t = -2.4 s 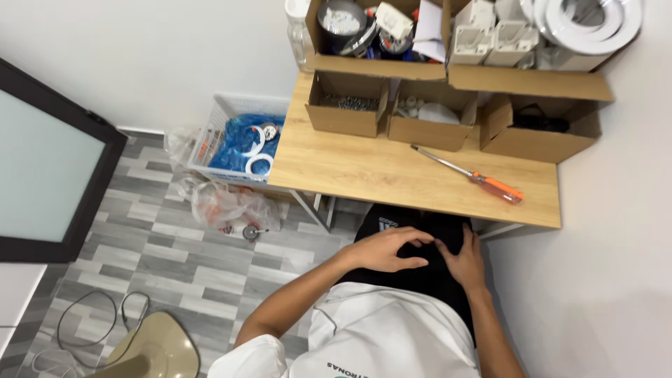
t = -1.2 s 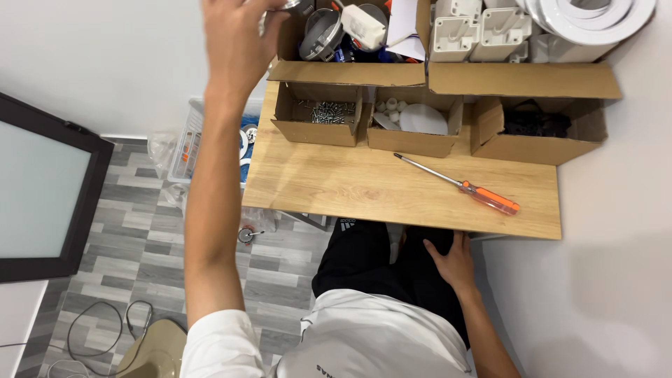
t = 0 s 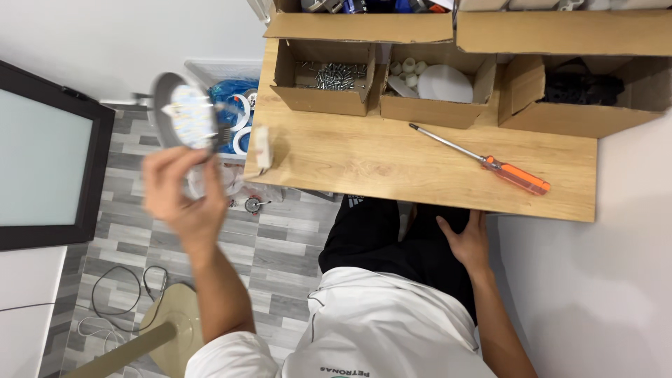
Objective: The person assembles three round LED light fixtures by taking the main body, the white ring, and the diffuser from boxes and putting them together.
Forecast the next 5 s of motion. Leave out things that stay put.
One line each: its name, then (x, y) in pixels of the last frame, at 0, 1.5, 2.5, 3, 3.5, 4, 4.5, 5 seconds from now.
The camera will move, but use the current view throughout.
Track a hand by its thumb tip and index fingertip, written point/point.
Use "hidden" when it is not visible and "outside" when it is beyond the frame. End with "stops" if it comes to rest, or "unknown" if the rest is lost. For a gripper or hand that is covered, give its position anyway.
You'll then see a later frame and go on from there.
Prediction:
gray LED light body with wired white driver: (186, 113) (370, 141) (370, 141) (370, 141) (370, 141) (359, 140) stops
white plastic ring: outside outside outside (662, 52) (466, 170) (427, 180) (418, 169) (422, 160)
left hand: (209, 149)/(202, 150) (394, 237)/(395, 237) (396, 225)/(396, 223) (400, 230)/(401, 229) (379, 176)/(378, 168) (358, 171)/(358, 167) (385, 200)/(385, 196) (414, 206)/(415, 202)
right hand: (439, 216)/(480, 195) (427, 234)/(441, 211) unknown

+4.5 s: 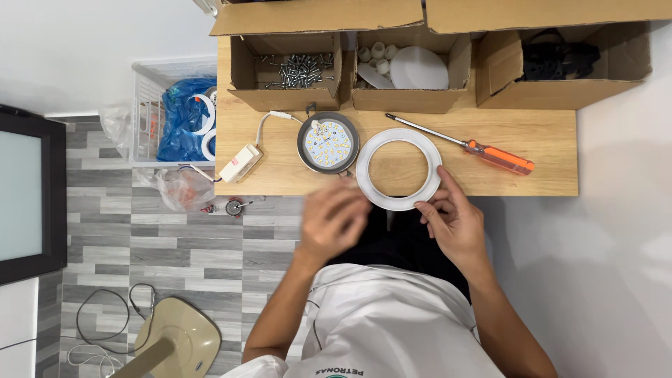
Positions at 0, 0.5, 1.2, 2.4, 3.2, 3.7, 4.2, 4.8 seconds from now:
white plastic ring: (399, 169) (402, 163) (415, 162) (413, 160) (409, 162) (401, 166) (405, 164) (403, 151)
frosted white diffuser disc: (420, 69) (420, 69) hidden (416, 66) (464, 160) (444, 133) (465, 137) (413, 171)
left hand: (368, 204)/(368, 201) (399, 206)/(400, 202) (410, 201)/(407, 203) (404, 200)/(404, 200) (402, 208)/(402, 196) (392, 207)/(395, 197) (400, 209)/(400, 194) (424, 199)/(407, 157)
right hand: (423, 205)/(441, 168) (434, 208)/(432, 174) (390, 65)/(392, 83) (423, 58)/(423, 58) (494, 164)/(502, 154) (470, 145)/(478, 131) (489, 149)/(502, 135) (440, 187)/(453, 164)

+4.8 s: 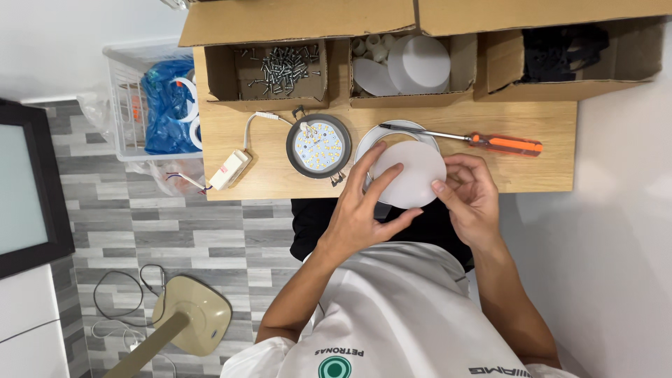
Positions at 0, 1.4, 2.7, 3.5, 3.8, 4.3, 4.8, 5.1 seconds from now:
gray LED light body with wired white driver: (318, 145) (318, 145) (318, 145) (320, 144) (326, 158) (351, 182) (399, 157) (401, 163)
frosted white diffuser disc: (408, 174) (400, 158) (395, 152) (395, 152) (395, 152) (395, 152) hidden hidden
orange-handled screwdriver: (466, 138) (470, 116) (474, 124) (481, 127) stops
left hand: (420, 206)/(402, 166) (418, 184)/(387, 149) (394, 211)/(386, 196) (299, 158)/(299, 160) (309, 172)/(311, 171) (336, 191)/(333, 150) (370, 174)/(363, 135) (377, 169)/(374, 133)
right hand: (436, 183)/(450, 158) (480, 123)/(471, 123) (477, 127)/(474, 124) (340, 181)/(328, 176) (343, 180)/(336, 176) (371, 209)/(379, 187) (423, 182)/(453, 148) (423, 169)/(442, 142)

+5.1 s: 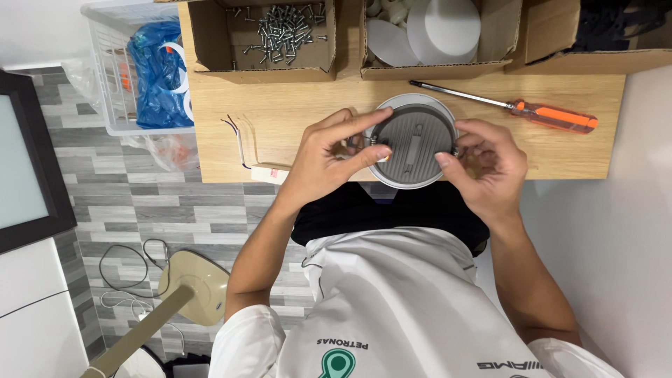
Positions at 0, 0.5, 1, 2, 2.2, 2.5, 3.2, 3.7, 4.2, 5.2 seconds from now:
gray LED light body with wired white driver: (414, 145) (417, 140) (414, 142) (413, 143) (413, 143) (412, 143) (413, 141) (420, 153) (431, 166) (426, 173)
white plastic ring: (411, 141) (411, 141) (411, 141) (411, 141) (411, 141) (411, 141) (414, 140) (431, 152) (457, 168) (449, 171)
left hand: (387, 153)/(385, 112) (393, 148)/(396, 117) (392, 149)/(397, 121) (389, 149)/(395, 122) (391, 149)/(394, 124) (389, 148)/(393, 124) (422, 178)/(441, 120) (436, 188)/(451, 137) (453, 211)/(458, 130) (452, 212)/(447, 136)
right hand: (438, 152)/(461, 122) (431, 150)/(447, 123) (428, 152)/(442, 125) (423, 152)/(437, 125) (423, 153)/(437, 125) (422, 154)/(435, 125) (418, 158)/(449, 126) (435, 195)/(472, 126) (419, 236)/(479, 102) (456, 118)/(422, 94)

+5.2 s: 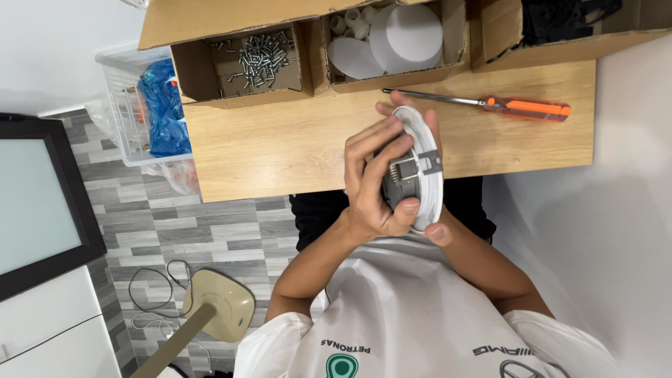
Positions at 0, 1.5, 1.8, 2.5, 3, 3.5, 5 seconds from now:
gray LED light body with wired white driver: (401, 173) (375, 183) (373, 181) (305, 192) (99, 265) (55, 153) (148, 93)
white plastic ring: (420, 169) (377, 179) (373, 178) (304, 189) (89, 269) (53, 150) (147, 91)
frosted white diffuser disc: hidden (382, 179) (372, 178) (302, 189) (82, 275) (50, 151) (147, 90)
left hand: (415, 207)/(406, 135) (348, 192)/(352, 157) (327, 183)/(347, 161) (250, 207)/(269, 176) (30, 300)/(53, 254) (20, 168)/(29, 150) (125, 92)/(116, 99)
right hand: (431, 118)/(396, 98) (372, 223)/(392, 136) (419, 199)/(407, 138) (360, 232)/(342, 214) (310, 261)/(280, 232) (334, 182)/(322, 159) (334, 181)/(329, 174)

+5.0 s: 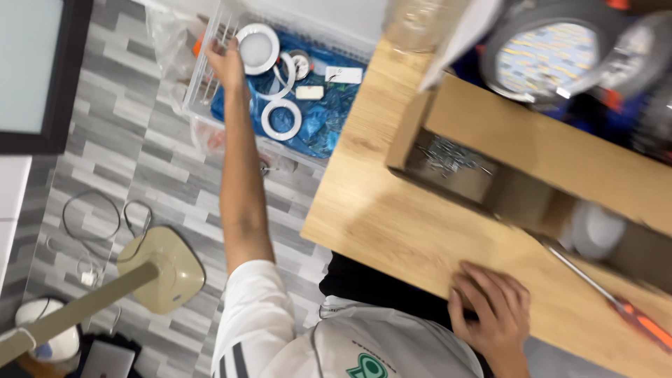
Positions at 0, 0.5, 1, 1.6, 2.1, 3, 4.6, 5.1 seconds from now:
gray round LED light body: (548, 55) (548, 55) outside (545, 3) (448, 241) (398, 217) (410, 235) (410, 235)
right hand: (455, 286)/(454, 277) (458, 292)/(458, 287) (462, 293)/(465, 289) (462, 293)/(465, 289) (453, 285)/(457, 280) outside outside unknown

